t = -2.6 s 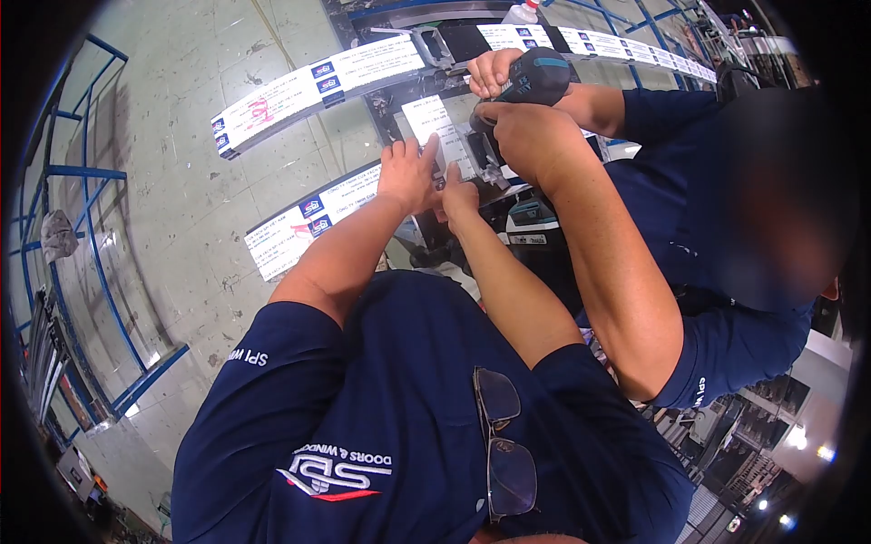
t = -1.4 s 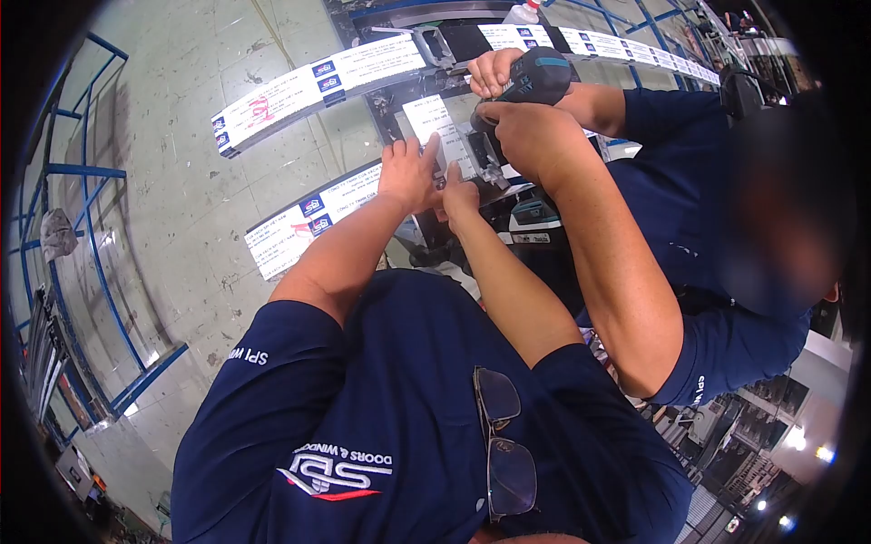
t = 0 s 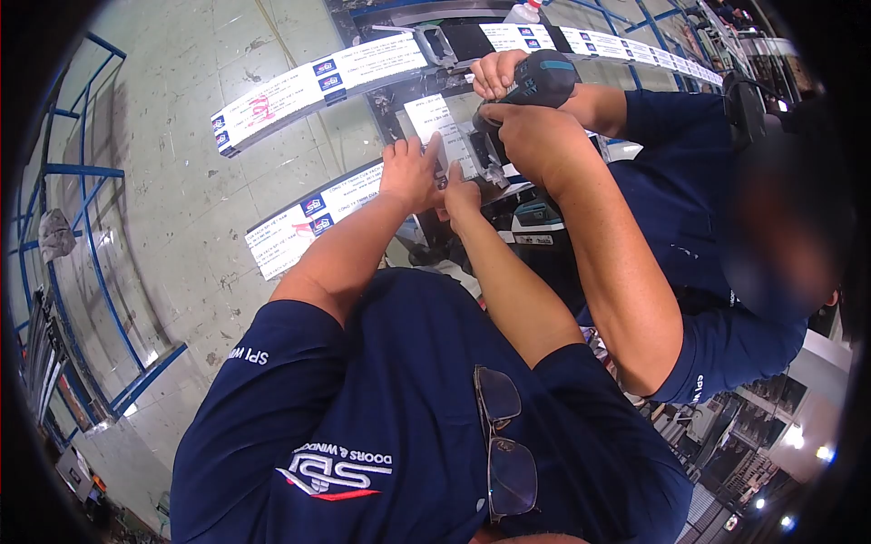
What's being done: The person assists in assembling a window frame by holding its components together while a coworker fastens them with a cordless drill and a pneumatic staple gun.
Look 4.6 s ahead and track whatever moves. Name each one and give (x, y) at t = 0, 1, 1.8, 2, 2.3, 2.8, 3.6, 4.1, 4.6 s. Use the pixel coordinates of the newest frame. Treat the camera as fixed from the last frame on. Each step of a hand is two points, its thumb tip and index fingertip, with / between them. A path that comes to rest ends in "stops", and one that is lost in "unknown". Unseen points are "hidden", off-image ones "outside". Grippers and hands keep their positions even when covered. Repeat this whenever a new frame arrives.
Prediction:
left hand: (444, 190)/(436, 133) (444, 190)/(435, 133) (442, 188)/(436, 133) (448, 180)/(433, 137) (451, 187)/(435, 133) (454, 189)/(436, 133) (449, 199)/(432, 142) (322, 219)/(269, 202) (287, 221)/(256, 210)

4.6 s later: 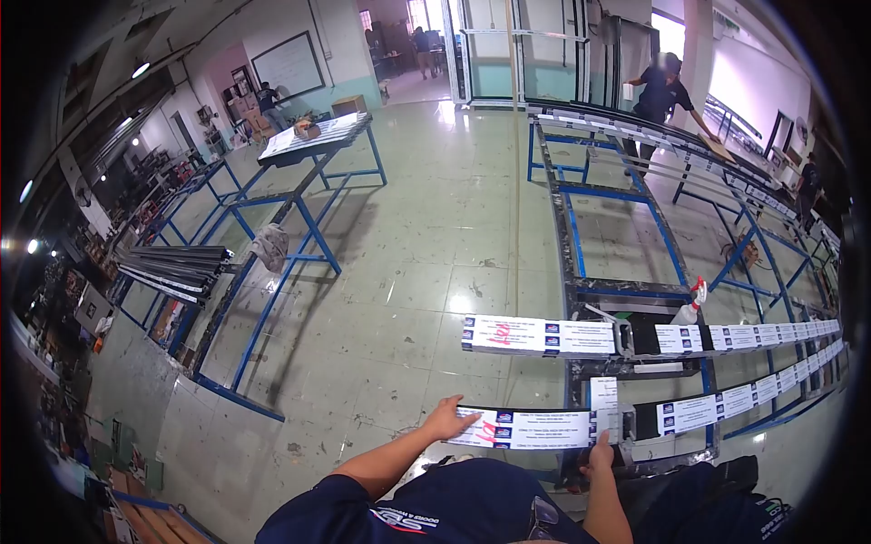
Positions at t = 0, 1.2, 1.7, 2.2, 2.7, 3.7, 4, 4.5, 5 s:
left hand: (477, 414)/(457, 393) (468, 444)/(462, 403) stops

